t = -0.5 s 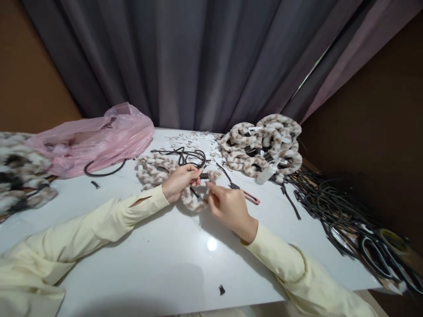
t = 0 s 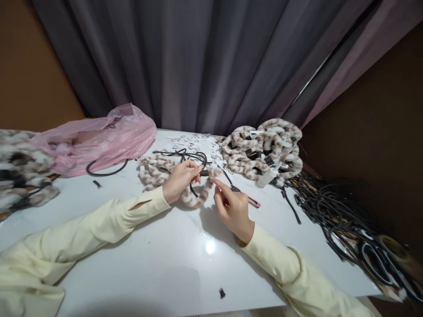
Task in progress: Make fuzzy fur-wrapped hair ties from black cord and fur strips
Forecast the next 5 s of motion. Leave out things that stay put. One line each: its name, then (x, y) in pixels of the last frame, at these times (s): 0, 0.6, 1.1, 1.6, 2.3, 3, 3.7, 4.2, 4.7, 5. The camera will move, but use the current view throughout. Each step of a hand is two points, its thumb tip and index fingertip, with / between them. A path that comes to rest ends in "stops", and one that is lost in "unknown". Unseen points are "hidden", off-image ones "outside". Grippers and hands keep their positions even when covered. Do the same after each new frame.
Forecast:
fur-wrapped black cord hair tie: (198, 190) (210, 199) (213, 200) (212, 199) (212, 199) (212, 199) (213, 201) (217, 207) (217, 196) (202, 200)
left hand: (204, 167)/(199, 172) (207, 204)/(205, 205) (207, 204)/(206, 206) (206, 202)/(207, 205) (206, 201)/(209, 202) (207, 202)/(210, 203) (205, 201)/(215, 202) (212, 214)/(215, 215) (210, 189)/(210, 193) (215, 180)/(205, 185)
right hand: (218, 192)/(211, 180) (212, 202)/(210, 199) (212, 201)/(215, 198) (215, 199)/(217, 196) (216, 199)/(213, 197) (217, 199)/(208, 196) (217, 200)/(211, 201) (211, 193)/(216, 200) (220, 187)/(218, 182) (211, 197)/(207, 192)

